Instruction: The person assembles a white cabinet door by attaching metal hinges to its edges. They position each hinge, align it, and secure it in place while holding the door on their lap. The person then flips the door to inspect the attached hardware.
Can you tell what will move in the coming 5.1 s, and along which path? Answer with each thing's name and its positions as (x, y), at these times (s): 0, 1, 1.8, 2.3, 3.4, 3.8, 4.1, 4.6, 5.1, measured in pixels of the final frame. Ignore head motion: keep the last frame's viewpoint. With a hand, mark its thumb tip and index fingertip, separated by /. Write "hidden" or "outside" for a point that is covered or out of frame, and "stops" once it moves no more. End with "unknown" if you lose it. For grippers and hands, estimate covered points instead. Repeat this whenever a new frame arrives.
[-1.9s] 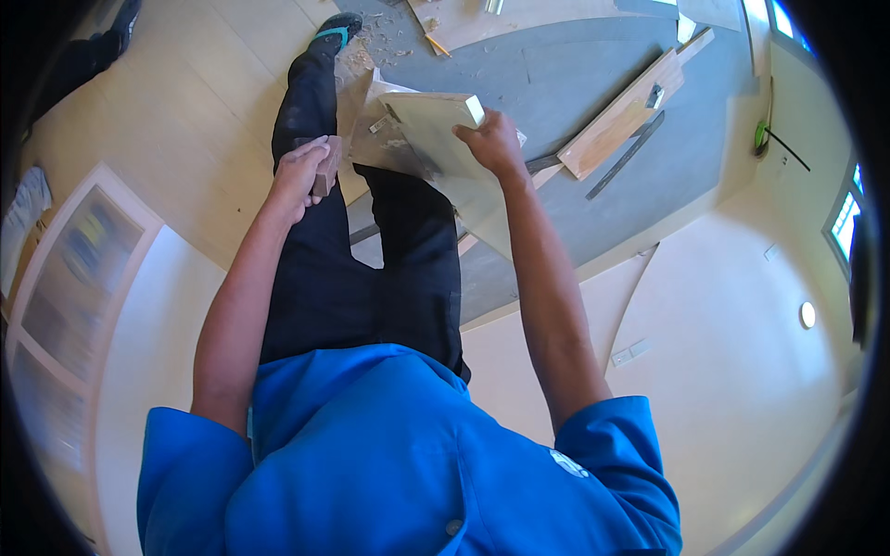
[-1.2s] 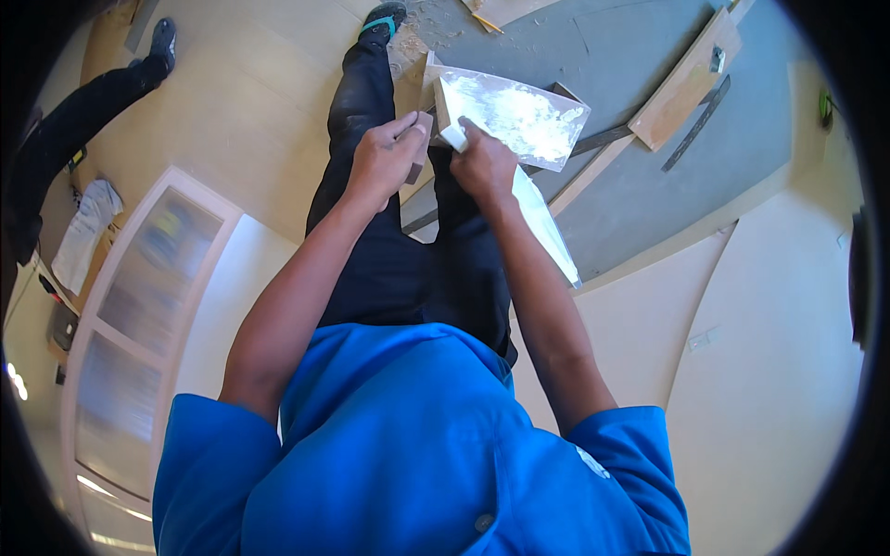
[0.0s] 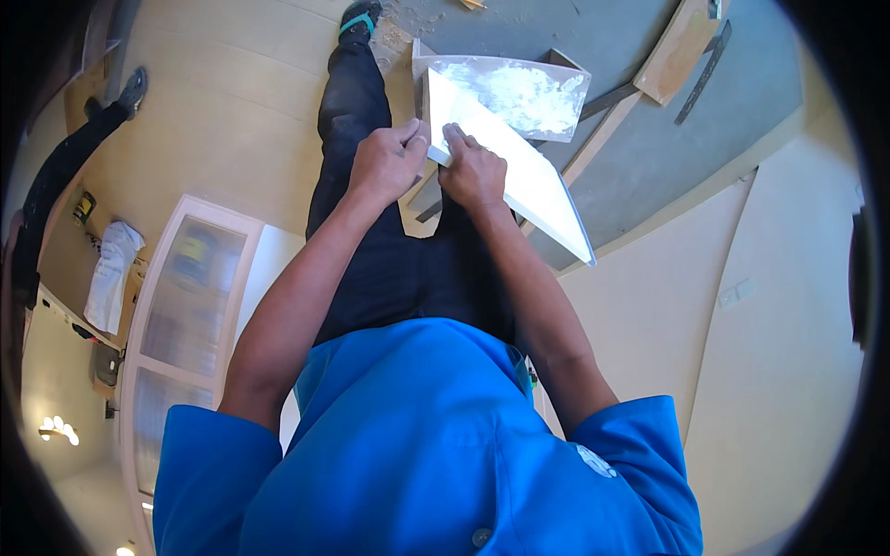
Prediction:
white cabinet door with hinges: (510, 164) (507, 156) (518, 126) (522, 101) (501, 166) stops
small wooden hand plane: (416, 153) (420, 144) (363, 113) (376, 117) (401, 173) (401, 150) (401, 132) (405, 135) (403, 167)
left hand: (421, 130)/(419, 129) (421, 129)/(413, 117) (363, 96)/(367, 87) (373, 104)/(373, 93) (404, 160)/(396, 148) (405, 128)/(404, 133) (402, 115)/(405, 121) (410, 113)/(406, 116) (400, 150)/(394, 136)
right hand: (450, 166)/(446, 129) (455, 166)/(450, 126) (493, 111)/(506, 87) (526, 53)/(534, 39) (439, 169)/(437, 142) (437, 176)/(436, 146) stops

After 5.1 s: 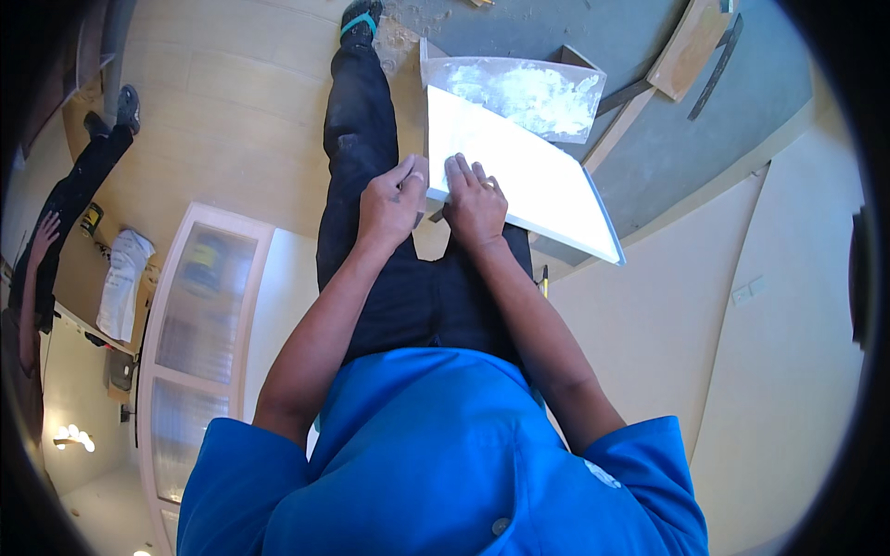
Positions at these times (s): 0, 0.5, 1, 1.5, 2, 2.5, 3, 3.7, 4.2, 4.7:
white cabinet door with hinges: (521, 174) (520, 169) (533, 109) (539, 104) (531, 177) (524, 180) (530, 181) (525, 178) stops
small wooden hand plane: (417, 185) (411, 115) (368, 142) (386, 142) (414, 178) (425, 178) (425, 138) (428, 157) (408, 167) (420, 138)
left hand: (413, 167)/(406, 152) (407, 97)/(408, 98) (365, 129)/(366, 116) (385, 129)/(382, 116) (414, 161)/(407, 143) (427, 166)/(415, 149) (425, 120)/(419, 119) (434, 130)/(428, 126) (409, 149)/(405, 133) (429, 117)/(423, 123)
right hand: (455, 193)/(452, 160) (459, 195)/(453, 160) (512, 78)/(523, 61) (514, 63)/(521, 47) (470, 167)/(463, 144) (465, 171)/(463, 143) (462, 164)/(462, 136) (461, 173)/(460, 144) (457, 176)/(458, 144) (457, 182)/(458, 148)

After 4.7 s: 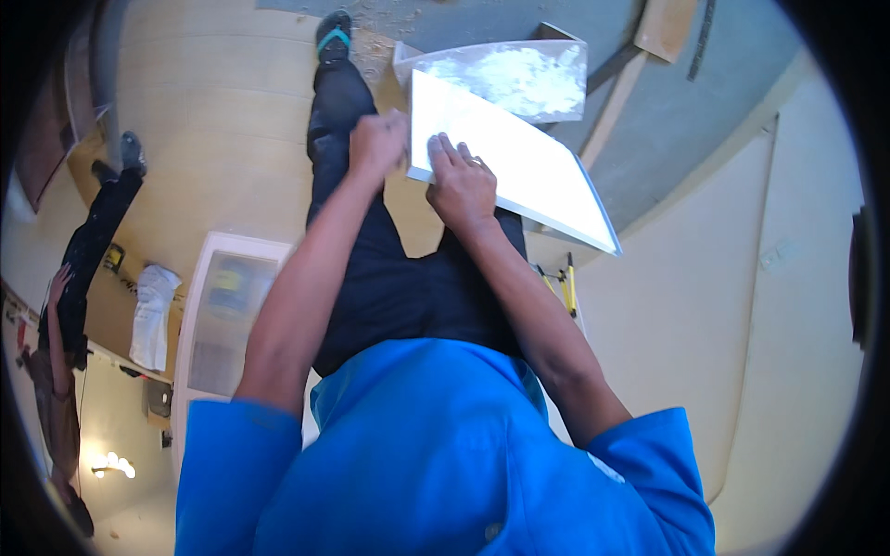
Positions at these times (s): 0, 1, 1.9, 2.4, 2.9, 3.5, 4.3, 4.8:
small wooden hand plane: (400, 140) (395, 157) (408, 162) (383, 125) (408, 113) (396, 141) (398, 150) (328, 154)
left hand: (404, 119)/(402, 125) (388, 142)/(381, 126) (408, 147)/(401, 134) (388, 110)/(388, 108) (406, 93)/(401, 95) (400, 122)/(394, 116) (394, 130)/(389, 128) (316, 138)/(334, 143)

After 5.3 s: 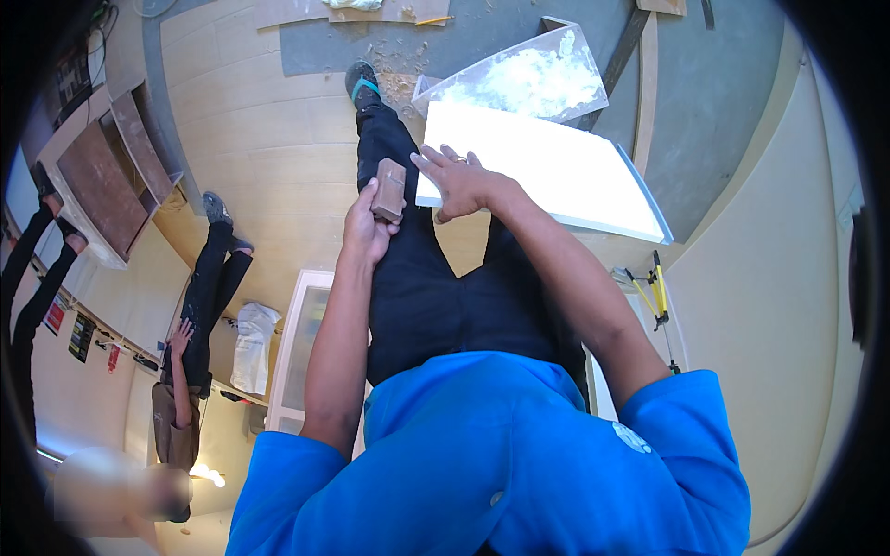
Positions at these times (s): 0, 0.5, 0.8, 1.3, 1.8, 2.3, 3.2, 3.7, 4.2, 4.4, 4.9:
white cabinet door with hinges: (535, 170) (522, 157) (514, 158) (520, 160) (521, 86) (509, 66) (506, 101) (510, 148) (497, 158) stops
small wooden hand plane: (389, 190) (383, 177) (363, 187) (371, 201) (395, 166) (396, 180) (401, 173) (387, 191) (385, 191) (375, 185) (370, 163)
left hand: (370, 179)/(392, 183) (370, 172)/(390, 173) (350, 185)/(378, 171) (356, 202)/(378, 179) (388, 166)/(405, 163) (393, 176)/(408, 183) (391, 168)/(410, 169) (364, 181)/(391, 176) (359, 184)/(386, 166) (353, 179)/(379, 157) (346, 160)/(374, 142)
right hand: (439, 216)/(416, 155) (486, 218)/(483, 168) (511, 197)/(483, 162) (514, 185)/(484, 153) (520, 74)/(523, 45) (525, 32)/(520, 11) (525, 99)/(527, 69) (520, 174)/(504, 148) (411, 187)/(400, 140) (386, 180)/(379, 152) (392, 119)/(393, 120)

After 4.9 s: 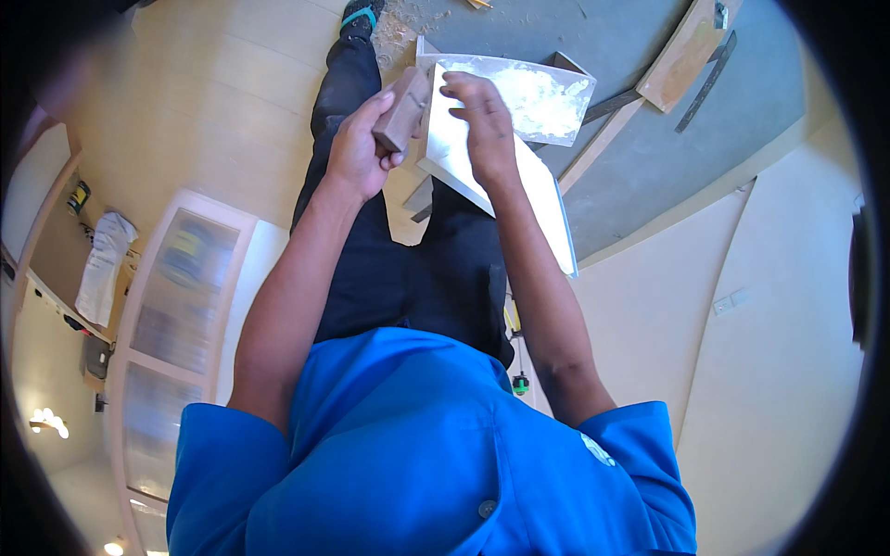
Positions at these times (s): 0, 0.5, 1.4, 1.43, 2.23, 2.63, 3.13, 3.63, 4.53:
white cabinet door with hinges: (503, 170) (503, 170) (498, 175) (497, 177) (507, 181) (506, 181) (515, 170) (525, 167) (511, 155)
small wooden hand plane: (402, 108) (406, 89) (383, 156) (380, 155) (379, 150) (376, 151) (388, 135) (409, 147) (374, 103)
left hand: (386, 92)/(412, 90) (383, 73)/(411, 75) (392, 135)/(387, 129) (391, 135)/(387, 129) (399, 124)/(387, 126) (396, 124)/(386, 126) (398, 114)/(398, 116) (415, 122)/(415, 115) (380, 77)/(386, 84)
right hand: (467, 87)/(457, 85) (461, 62)/(463, 69) (412, 159)/(421, 127) (412, 157)/(421, 125) (409, 144)/(423, 119) (404, 145)/(417, 119) (418, 155)/(423, 130) (444, 148)/(441, 115) (422, 126)/(422, 115)

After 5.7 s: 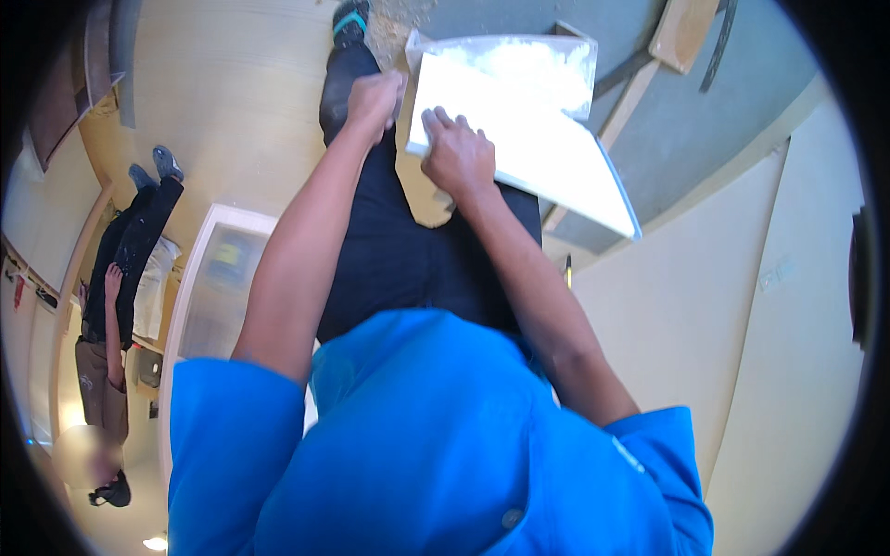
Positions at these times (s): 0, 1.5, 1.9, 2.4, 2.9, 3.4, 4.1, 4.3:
white cabinet door with hinges: (520, 142) (519, 140) (516, 135) (519, 134) (519, 134) (518, 132) (519, 130) (516, 75)
small wooden hand plane: (396, 99) (418, 121) (415, 95) (418, 95) (423, 113) (418, 130) (365, 144) (368, 148)
left hand: (402, 78)/(408, 89) (412, 103)/(415, 97) (413, 75)/(412, 75) (415, 79)/(414, 79) (421, 93)/(419, 90) (415, 112)/(418, 104) (360, 129)/(363, 115) (359, 134)/(361, 120)
right hand: (442, 144)/(435, 111) (455, 146)/(443, 108) (453, 151)/(441, 112) (450, 154)/(439, 113) (450, 158)/(442, 115) (451, 155)/(443, 111) (465, 116)/(467, 85) (494, 37)/(509, 15)

